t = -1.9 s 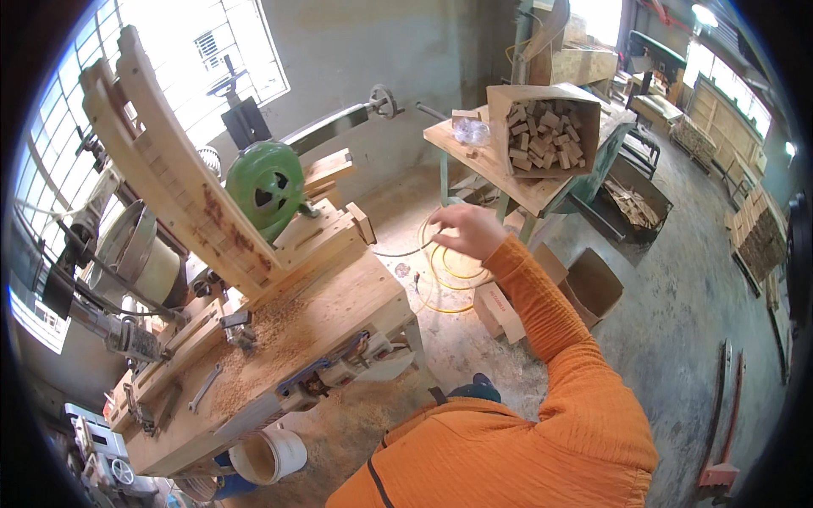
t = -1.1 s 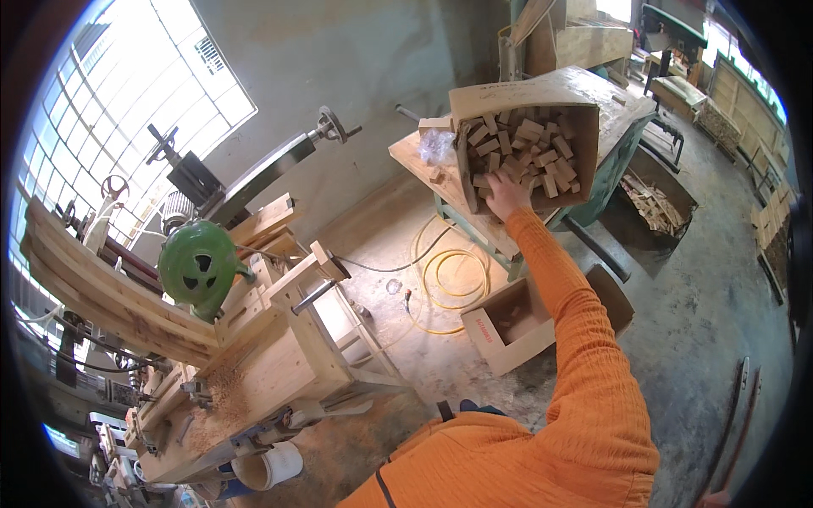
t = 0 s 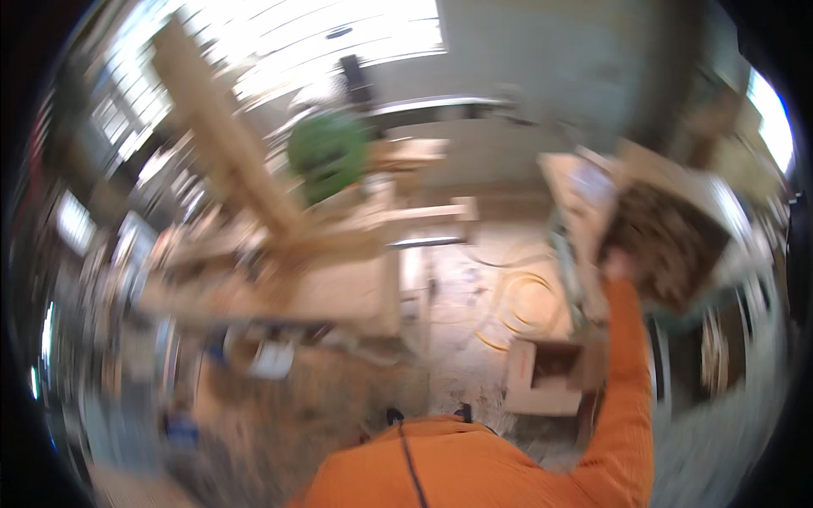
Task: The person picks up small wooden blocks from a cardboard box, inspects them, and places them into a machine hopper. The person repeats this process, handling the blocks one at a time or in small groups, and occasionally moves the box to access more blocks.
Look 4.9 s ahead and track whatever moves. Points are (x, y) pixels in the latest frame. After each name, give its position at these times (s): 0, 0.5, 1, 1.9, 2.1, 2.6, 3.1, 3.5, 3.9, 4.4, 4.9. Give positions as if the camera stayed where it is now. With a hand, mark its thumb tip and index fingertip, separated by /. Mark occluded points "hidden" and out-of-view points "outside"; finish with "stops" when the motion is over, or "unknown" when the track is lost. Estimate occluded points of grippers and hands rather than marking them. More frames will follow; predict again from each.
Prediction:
small wooden block: hidden hidden hidden (400, 380) (400, 388) (398, 400) (379, 413) (375, 448) (388, 443) (476, 408) (498, 381)
small wooden block: hidden hidden hidden (437, 366) (426, 371) (413, 387) (413, 405) (386, 436) (396, 438) (485, 403) (505, 374)
left hand: (376, 425)/(373, 421) (383, 430)/(379, 426) (405, 397)/(408, 395) (386, 375)/(399, 363) (379, 376)/(401, 375) (376, 380)/(398, 386) (366, 402)/(383, 395) (370, 442)/(380, 433) (400, 446)/(402, 430) (483, 410)/(479, 394) (504, 385)/(496, 359)
right hand: (605, 257)/(607, 252) (616, 241)/(629, 228) (623, 247)/(640, 239) (439, 347)/(421, 349) (426, 363)/(419, 350) (418, 392)/(418, 368) (422, 403)/(418, 393) (395, 450)/(396, 434) (407, 455)/(410, 440) (625, 319)/(629, 315) (616, 274)/(626, 263)

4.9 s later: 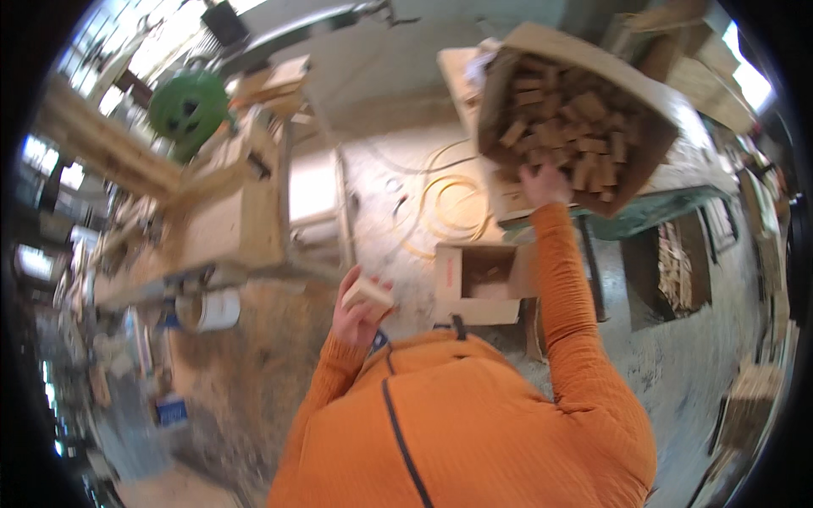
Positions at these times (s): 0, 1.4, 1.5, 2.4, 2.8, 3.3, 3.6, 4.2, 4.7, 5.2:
small wooden block: (363, 300) (389, 320) (388, 317) (354, 317) (319, 336) (278, 399) (277, 428) (284, 418) (246, 395) (224, 368)
small wooden block: (371, 292) (378, 307) (376, 304) (361, 307) (321, 325) (277, 390) (272, 419) (277, 410) (240, 387) (224, 355)
small wooden block: hidden (552, 174) (504, 192) (371, 296) (324, 313) (276, 379) (266, 409) (270, 403) (233, 379) (223, 340)
left hand: (370, 305)/(361, 275) (386, 309)/(393, 293) (384, 303)/(391, 289) (373, 306)/(364, 294) (334, 320)/(325, 311) (293, 389)/(287, 374) (244, 413)/(276, 398) (251, 390)/(277, 385) (209, 384)/(222, 351) (236, 351)/(209, 336)
right hand: (526, 168)/(543, 156) (549, 184)/(557, 181) (514, 214)/(522, 202) (388, 304)/(384, 289) (346, 345)/(328, 307) (298, 405)/(266, 377) (293, 425)/(255, 405) (294, 420)/(254, 398) (263, 382)/(227, 371) (233, 358)/(214, 333)

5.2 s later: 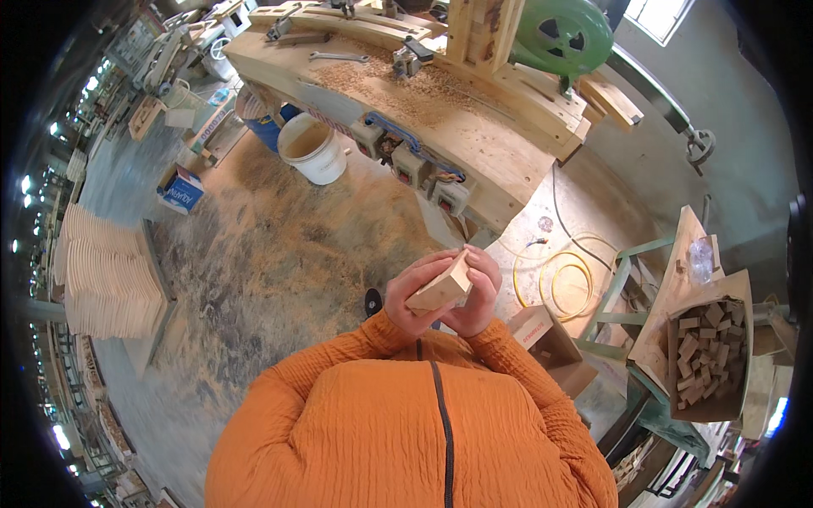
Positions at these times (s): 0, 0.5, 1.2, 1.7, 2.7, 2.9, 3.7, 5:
small wooden block: (422, 301) (406, 271) (393, 268) (401, 266) (355, 237) (341, 223) (340, 155) hidden
small wooden block: (438, 291) (425, 265) (409, 263) (413, 255) (361, 223) (347, 210) (348, 140) hidden
small wooden block: (456, 278) (447, 262) (427, 259) (426, 243) (365, 208) (352, 197) (358, 123) hidden
left hand: (452, 298)/(446, 259) (435, 284)/(436, 257) (414, 275)/(428, 257) (420, 260)/(430, 247) (365, 180)/(395, 202) (358, 172)/(386, 196) (340, 159)/(370, 180) (345, 196)/(357, 204)
right hand: (430, 294)/(469, 271) (456, 280)/(461, 253) (436, 277)/(445, 266) (422, 285)/(442, 246) (366, 244)/(365, 195) (353, 233)/(353, 186) (358, 168)/(362, 112) unknown

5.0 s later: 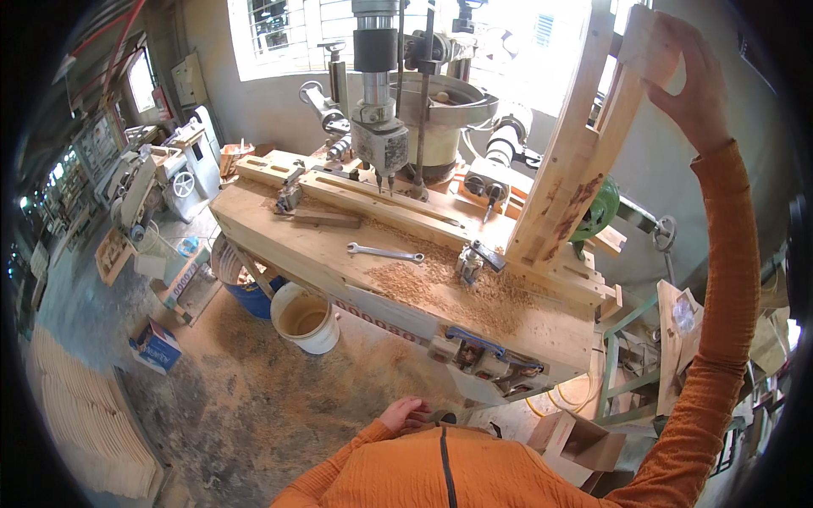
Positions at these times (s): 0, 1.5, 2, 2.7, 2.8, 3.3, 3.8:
left hand: (418, 400)/(427, 402) (413, 397)/(422, 401) (406, 402)/(412, 404) (453, 420)/(456, 422) (470, 423)/(472, 424) (530, 440)/(528, 438) (547, 448)/(544, 444)
right hand: (656, 65)/(659, 14) (633, 15)/outside (645, 93)/(653, 57) (597, 393)/(604, 383) (602, 403)/(609, 393) (684, 387)/(692, 379) (692, 378)/(699, 368)

